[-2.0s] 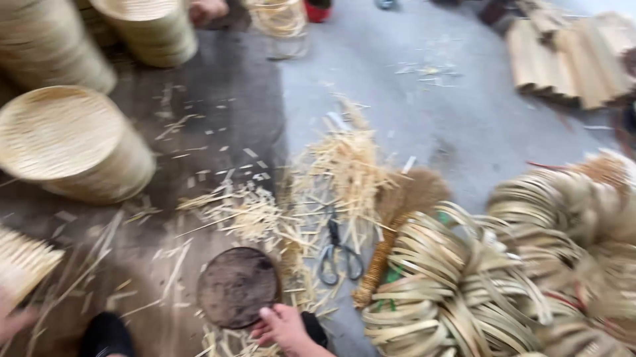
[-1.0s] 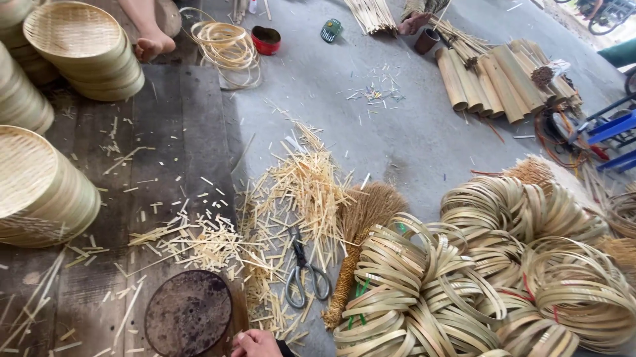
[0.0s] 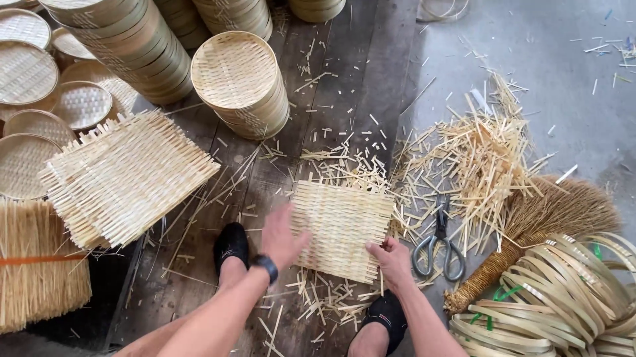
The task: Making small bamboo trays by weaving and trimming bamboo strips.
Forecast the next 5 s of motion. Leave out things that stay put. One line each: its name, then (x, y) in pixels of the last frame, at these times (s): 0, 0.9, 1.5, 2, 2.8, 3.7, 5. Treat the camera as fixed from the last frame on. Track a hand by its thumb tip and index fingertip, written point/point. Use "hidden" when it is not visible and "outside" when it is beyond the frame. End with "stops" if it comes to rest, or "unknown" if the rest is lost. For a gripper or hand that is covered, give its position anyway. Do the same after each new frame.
woven bamboo mat: (341, 230) (339, 214) (344, 224) stops
bamboo rim hoop: hidden hidden outside (519, 324) (382, 326) (369, 254) (351, 227)
left hand: (306, 232)/(293, 205) (295, 210)/(276, 195) (272, 191)/(258, 178) (357, 208)/(356, 197) (380, 198)/(392, 252) (332, 193)/(332, 214) (315, 210)/(313, 208)
right hand: (367, 245)/(368, 241) (579, 302)/(591, 304) outside outside/(515, 346) (372, 269)/(375, 256) (424, 207)/(407, 224) (387, 231)/(394, 229)

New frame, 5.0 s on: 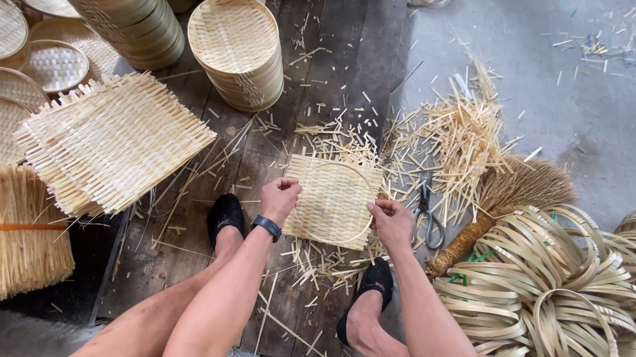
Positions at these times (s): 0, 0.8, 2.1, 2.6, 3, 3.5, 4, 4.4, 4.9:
woven bamboo mat: (332, 201) (332, 201) (335, 180) (353, 173) (351, 171) (342, 169) (342, 175) (348, 189) (363, 232)
bamboo rim hoop: (335, 202) (323, 203) (324, 188) (335, 184) (339, 188) (336, 188) (334, 195) (336, 201) (330, 207)
left hand: (300, 185)/(297, 184) (292, 192)/(287, 190) (291, 183)/(284, 183) (328, 159)/(331, 157) (332, 160)/(333, 159) (336, 158)/(336, 163) (331, 162)/(331, 166) (343, 175)/(334, 161) (326, 231)/(327, 227)

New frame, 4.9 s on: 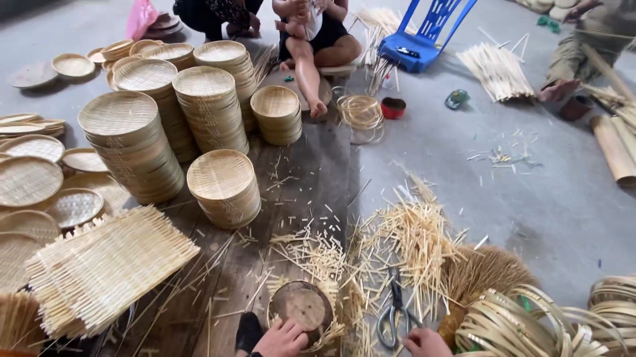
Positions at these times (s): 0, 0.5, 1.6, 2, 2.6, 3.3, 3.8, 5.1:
woven bamboo mat: (320, 337) (320, 325) (324, 346) outside (288, 292) (282, 298) (290, 289) (265, 313)
large metal scissors: (397, 311) (393, 313) (352, 327) (350, 322) (350, 325) (360, 326) (348, 327) (347, 327)
left hand: (298, 343)/(298, 339) (320, 325)/(294, 287) (308, 348)/(311, 299) (303, 347)/(319, 306) (305, 339)/(310, 296) (314, 339)/(304, 293) (306, 344)/(308, 297) (317, 339)/(305, 294)
right hand: (403, 340)/(407, 338) (387, 334)/(409, 327) (361, 335)/(372, 329) (352, 329)/(365, 322) (359, 332)/(367, 327) (364, 335)/(377, 327) (359, 335)/(364, 332) (360, 336)/(367, 334)

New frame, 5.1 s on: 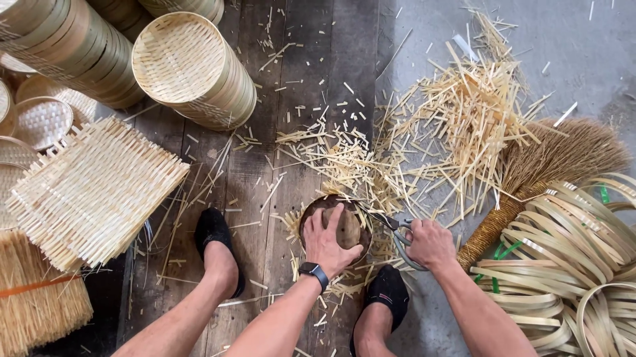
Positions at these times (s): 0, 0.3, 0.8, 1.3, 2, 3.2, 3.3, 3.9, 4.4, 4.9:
woven bamboo mat: (296, 226) (299, 216) (316, 198) (334, 194) hidden hidden hidden hidden hidden hidden
large metal scissors: (395, 228) (394, 225) (392, 228) (390, 226) (396, 221) (403, 223) (410, 218) (399, 229) (433, 202) (433, 202)
left hand: (358, 249)/(340, 203) (354, 247)/(347, 205) (336, 261)/(352, 222) (350, 259)/(350, 212) (356, 249)/(339, 200) (333, 266)/(354, 223) (338, 261)/(354, 220) (327, 267)/(357, 235) (342, 201)/(337, 198) (349, 203)/(345, 203)
right hand: (410, 234)/(418, 230) (404, 234)/(415, 230) (409, 238)/(414, 229) (409, 237)/(413, 225) (412, 232)/(417, 227) (414, 230)/(421, 227) (416, 227)/(428, 228) (411, 235)/(417, 233) (384, 234)/(388, 226) (369, 236)/(371, 237)

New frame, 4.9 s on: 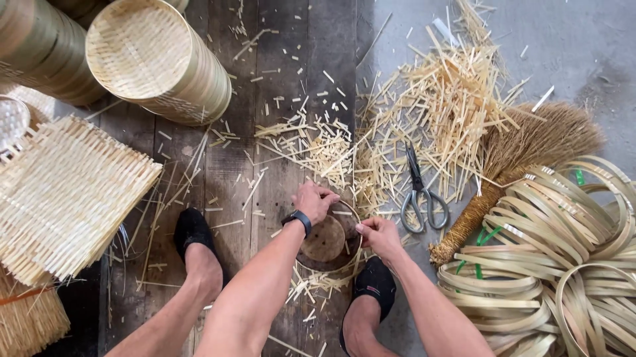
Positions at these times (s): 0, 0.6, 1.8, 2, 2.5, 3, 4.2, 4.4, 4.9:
round dark wooden mold: (327, 236) (323, 230) (326, 221) (332, 223) (339, 221) (348, 224) hidden hidden (332, 210)
woven bamboo mat: hidden hidden hidden hidden hidden (261, 204) (318, 208) (322, 202) (136, 39)
bamboo rim hoop: (327, 236) (324, 228) (326, 220) (329, 221) (334, 213) (261, 204) (317, 209) (322, 202) (136, 39)
left hand: (336, 196)/(331, 196) (295, 218)/(289, 215) (290, 227)/(293, 217) (293, 223)/(299, 216) (318, 217)/(315, 204) (208, 183)/(224, 192) (332, 230)/(321, 201) (317, 257)/(329, 236) (138, 100)/(150, 85)
right hand: (357, 228)/(359, 229) (356, 235)/(355, 236) (340, 235)/(368, 205) (323, 240)/(361, 201) (322, 240)/(358, 213) (365, 235)/(353, 227) (359, 251)/(359, 241) (360, 252)/(360, 242) (365, 254)/(364, 245)

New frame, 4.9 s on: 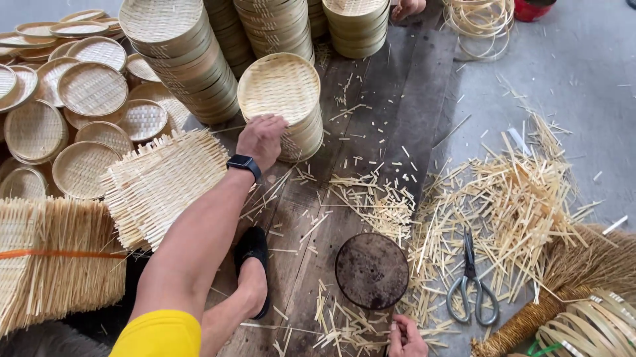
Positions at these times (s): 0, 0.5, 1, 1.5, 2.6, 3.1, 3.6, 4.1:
woven bamboo mat: (164, 183) (164, 183) (164, 183) (170, 168) (189, 170) (369, 268) (370, 266) (366, 253)
left hand: (275, 130)/(287, 123) (271, 133)/(278, 129) (245, 202)/(229, 156) (182, 188)/(179, 192) (162, 185)/(176, 170) (339, 314)/(359, 301) (338, 254)/(334, 248) (336, 238)/(318, 220)
right hand: (394, 325)/(396, 315) (393, 326)/(396, 317) (397, 320)/(400, 313) (373, 303)/(369, 313) (401, 301)/(392, 301) (402, 282)/(403, 278) (401, 286)/(405, 281) (521, 327)/(535, 323)

